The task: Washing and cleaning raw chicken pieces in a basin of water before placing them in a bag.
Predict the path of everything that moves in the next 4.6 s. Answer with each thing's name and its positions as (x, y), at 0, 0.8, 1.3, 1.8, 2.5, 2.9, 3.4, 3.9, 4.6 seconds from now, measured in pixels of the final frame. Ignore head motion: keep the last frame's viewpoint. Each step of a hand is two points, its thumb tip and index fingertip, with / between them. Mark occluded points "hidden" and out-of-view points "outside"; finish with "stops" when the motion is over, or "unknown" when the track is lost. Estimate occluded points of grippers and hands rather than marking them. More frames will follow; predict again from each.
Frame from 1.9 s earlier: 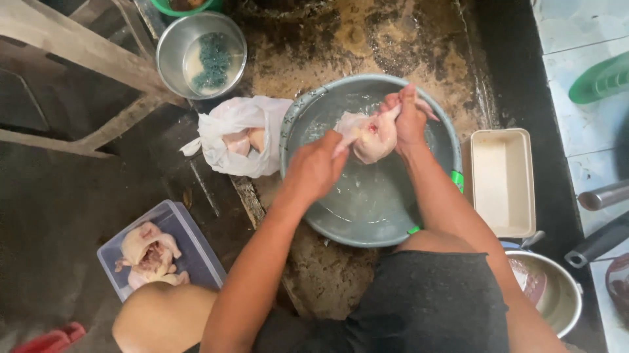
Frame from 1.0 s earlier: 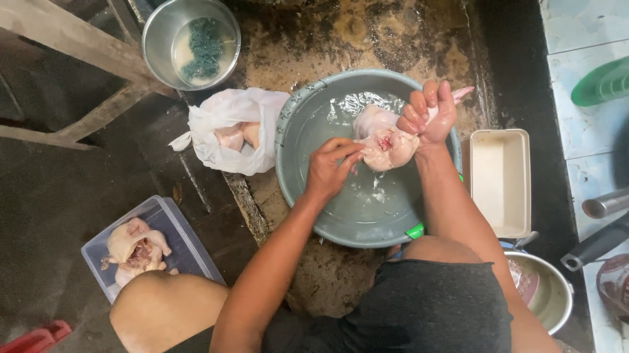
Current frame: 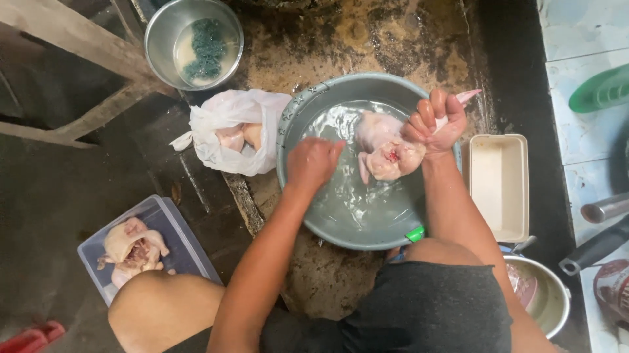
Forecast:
whole raw pale pink chicken: (388, 149) (387, 154) (389, 150) (379, 152) (371, 139) (363, 137) (368, 147) (365, 145) (362, 137)
left hand: (346, 151)/(334, 156) (375, 155)/(375, 155) (381, 148)/(384, 145) (348, 156)/(345, 160) (383, 161)/(378, 150) (376, 152)/(371, 152) (353, 157)/(348, 159) (357, 152)/(351, 154) (375, 164)/(372, 165)
right hand: (458, 98)/(445, 117) (441, 109)/(432, 124) (435, 106)/(427, 122) (429, 108)/(419, 124) (410, 102)/(405, 120) (406, 105)/(403, 123) (411, 100)/(407, 118) (401, 101)/(393, 117) (400, 98)/(394, 118)

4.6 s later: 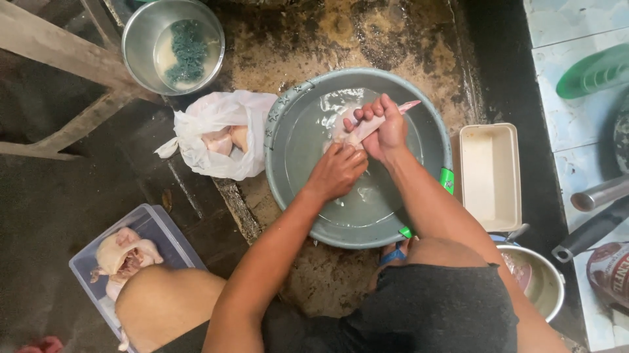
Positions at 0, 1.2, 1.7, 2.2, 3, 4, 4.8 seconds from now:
whole raw pale pink chicken: (352, 136) (354, 156) (362, 162) (358, 159) (361, 144) (358, 163) (332, 162)
left hand: (366, 164)/(363, 164) (334, 137)/(334, 132) (367, 133)/(367, 126) (316, 121)/(321, 123) (326, 112)/(339, 128) (325, 145)/(331, 151) (305, 139)/(315, 146)
right hand: (388, 96)/(383, 116) (342, 132)/(356, 126) (349, 134)/(353, 135) (341, 141)/(353, 137) (383, 136)/(359, 95) (381, 124)/(360, 106) (326, 151)/(325, 148)

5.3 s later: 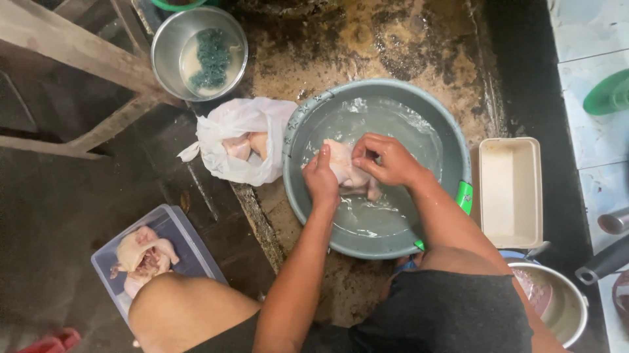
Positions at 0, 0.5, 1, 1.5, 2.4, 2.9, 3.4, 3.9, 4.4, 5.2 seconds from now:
left hand: (329, 147)/(335, 151) (331, 149)/(340, 156) (307, 148)/(343, 147) (318, 147)/(345, 147) (323, 150)/(343, 145) (348, 158)/(343, 142) (350, 155)/(353, 153) (349, 154)/(352, 155) (346, 152)/(347, 145) (345, 151)/(344, 148)
right hand: (357, 159)/(359, 158) (347, 159)/(351, 160) (345, 164)/(345, 159) (363, 150)/(365, 150) (346, 165)/(351, 159) (353, 156)/(356, 153) stops

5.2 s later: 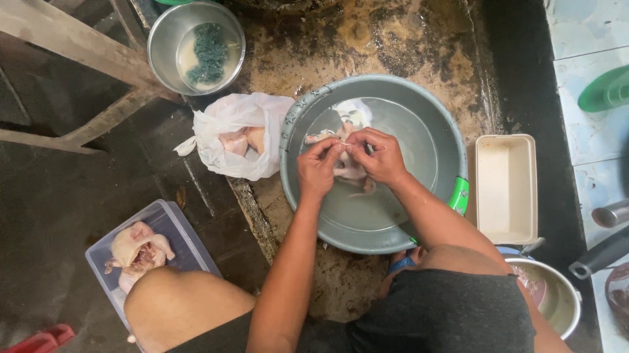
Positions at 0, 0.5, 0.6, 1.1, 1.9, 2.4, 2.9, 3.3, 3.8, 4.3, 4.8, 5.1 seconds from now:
right hand: (347, 148)/(349, 145) (348, 149)/(348, 143) (346, 153)/(348, 138) (344, 148)/(347, 142) (344, 152)/(345, 135) (346, 148)/(352, 133) (346, 150)/(350, 144) (348, 152)/(351, 147) (344, 154)/(348, 143) (347, 151)/(351, 145) stops

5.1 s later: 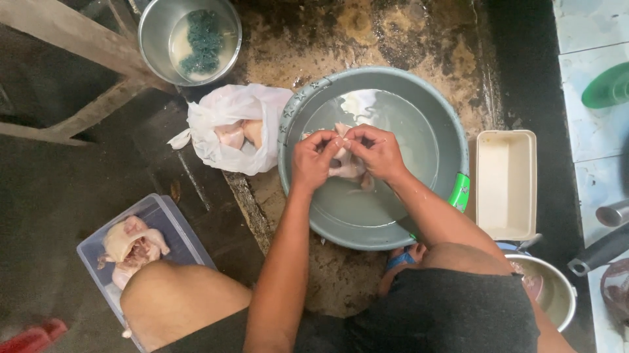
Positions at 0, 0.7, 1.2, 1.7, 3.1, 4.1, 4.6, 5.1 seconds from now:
whole raw pale pink chicken: (349, 161) (349, 161) (352, 154) (347, 160) (350, 159) (356, 146) (352, 154) (347, 160)
left hand: (340, 142)/(340, 141) (338, 142)/(339, 141) (335, 140)/(336, 138) (333, 143)/(335, 135) (342, 140)/(342, 137) (334, 127)/(333, 135) (355, 124)/(339, 125) (326, 109)/(339, 127)
right hand: (344, 146)/(346, 144) (344, 146)/(346, 143) (373, 121)/(370, 122) (342, 152)/(345, 139) (347, 143)/(348, 140) (383, 134)/(386, 131) (355, 128)/(364, 137) (345, 124)/(349, 133)

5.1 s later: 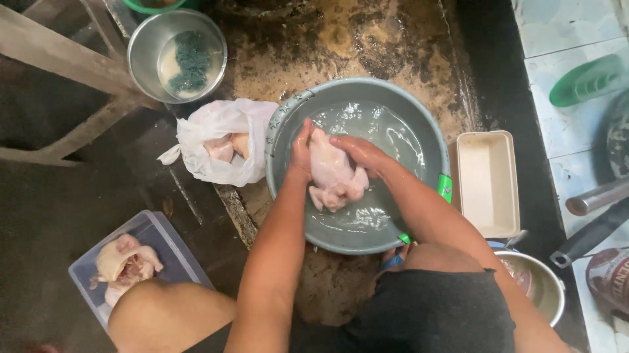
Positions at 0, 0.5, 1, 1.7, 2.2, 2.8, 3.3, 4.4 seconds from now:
whole raw pale pink chicken: (333, 171) (338, 166) (340, 151) (354, 146) (353, 135) (344, 140) (357, 141) (334, 164)
left hand: (309, 122)/(324, 138) (308, 119)/(311, 130) (319, 132)/(314, 145) (358, 190)/(328, 133) (364, 175)/(341, 140) (322, 146)/(318, 135) (309, 166)/(310, 175) (318, 168)/(324, 168)
right hand: (329, 136)/(334, 144) (340, 132)/(343, 136) (333, 147)/(350, 114) (363, 110)/(365, 110) (355, 117)/(361, 111) (349, 120)/(370, 109) (361, 124)/(378, 115) (332, 157)/(333, 152)

